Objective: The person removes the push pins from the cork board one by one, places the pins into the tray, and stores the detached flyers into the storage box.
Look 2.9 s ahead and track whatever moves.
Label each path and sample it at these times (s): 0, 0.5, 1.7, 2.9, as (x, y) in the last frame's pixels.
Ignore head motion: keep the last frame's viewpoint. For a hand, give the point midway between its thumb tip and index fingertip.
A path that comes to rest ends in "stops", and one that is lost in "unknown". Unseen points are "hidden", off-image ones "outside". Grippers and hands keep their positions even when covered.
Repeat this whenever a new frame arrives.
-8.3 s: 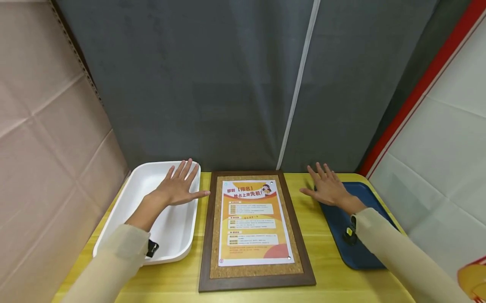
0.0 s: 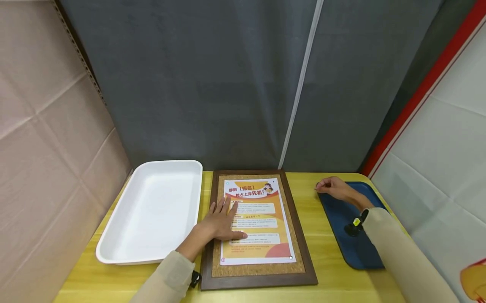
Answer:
white push pin: (316, 189) (324, 194) (326, 196) hidden
right hand: (318, 191) (327, 196) (330, 198) (294, 182)

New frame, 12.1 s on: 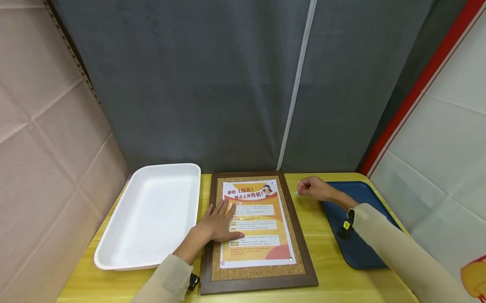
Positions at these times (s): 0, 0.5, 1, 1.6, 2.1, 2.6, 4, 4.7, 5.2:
white push pin: (298, 193) (309, 191) (319, 191) (326, 195) stops
right hand: (300, 194) (311, 192) (322, 192) (330, 197) (331, 199) (331, 200) (323, 201) (310, 209) (301, 223)

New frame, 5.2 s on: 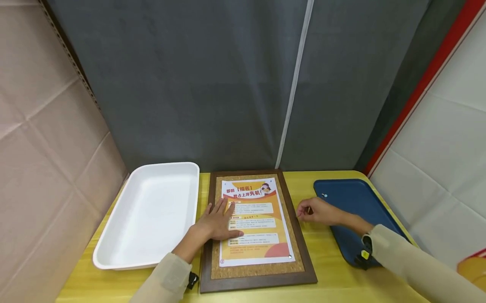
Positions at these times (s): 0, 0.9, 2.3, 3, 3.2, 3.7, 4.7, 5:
right hand: (300, 221) (292, 247) (291, 259) (291, 258) (292, 259) (291, 259) stops

